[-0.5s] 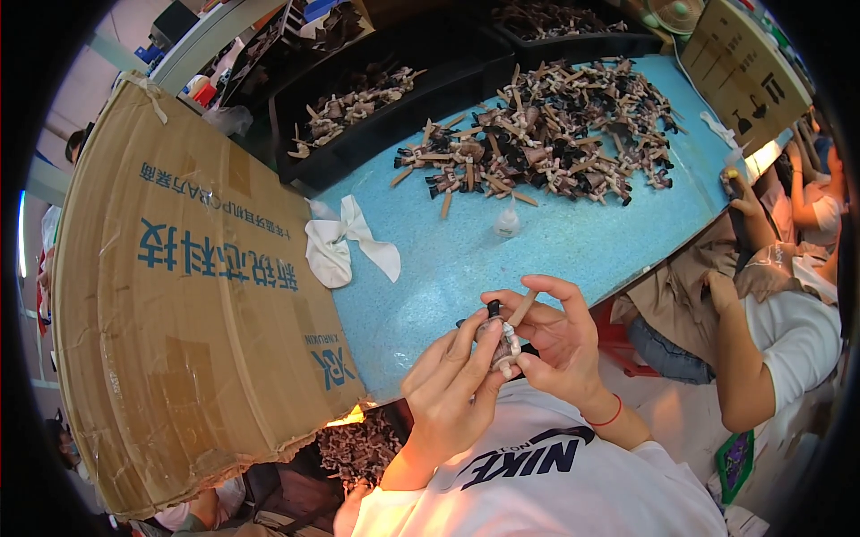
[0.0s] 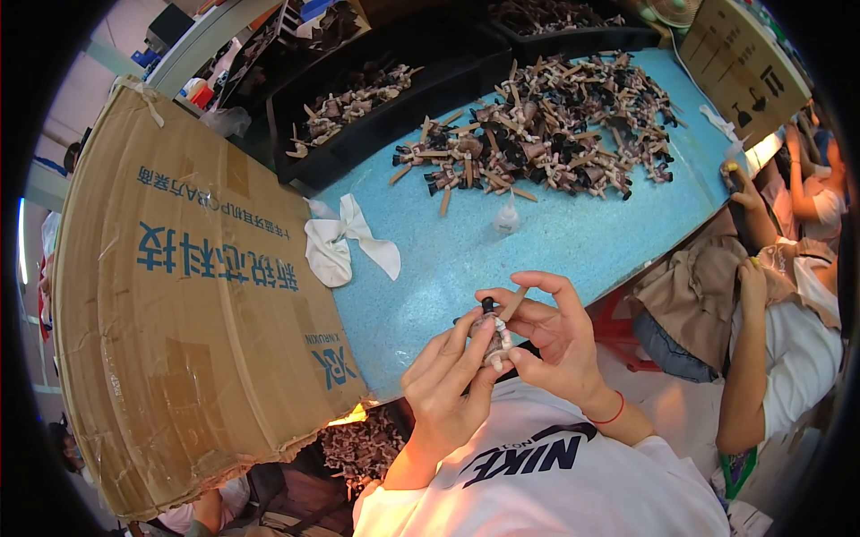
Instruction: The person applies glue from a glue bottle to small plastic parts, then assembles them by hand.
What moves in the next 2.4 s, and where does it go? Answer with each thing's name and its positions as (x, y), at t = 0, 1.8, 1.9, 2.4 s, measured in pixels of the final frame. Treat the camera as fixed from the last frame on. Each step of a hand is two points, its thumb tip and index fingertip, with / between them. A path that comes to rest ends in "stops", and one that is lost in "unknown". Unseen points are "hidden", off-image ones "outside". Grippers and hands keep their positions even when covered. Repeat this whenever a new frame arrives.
small plastic figurine with tan sword: (493, 338) (491, 355) (495, 351) (434, 207)
left hand: (491, 359)/(486, 321) (463, 377)/(488, 344) (478, 380)/(487, 334) (399, 220)/(432, 204)
right hand: (509, 359)/(516, 280) (524, 359)/(508, 325) (524, 353)/(507, 316) (522, 337)/(505, 294)

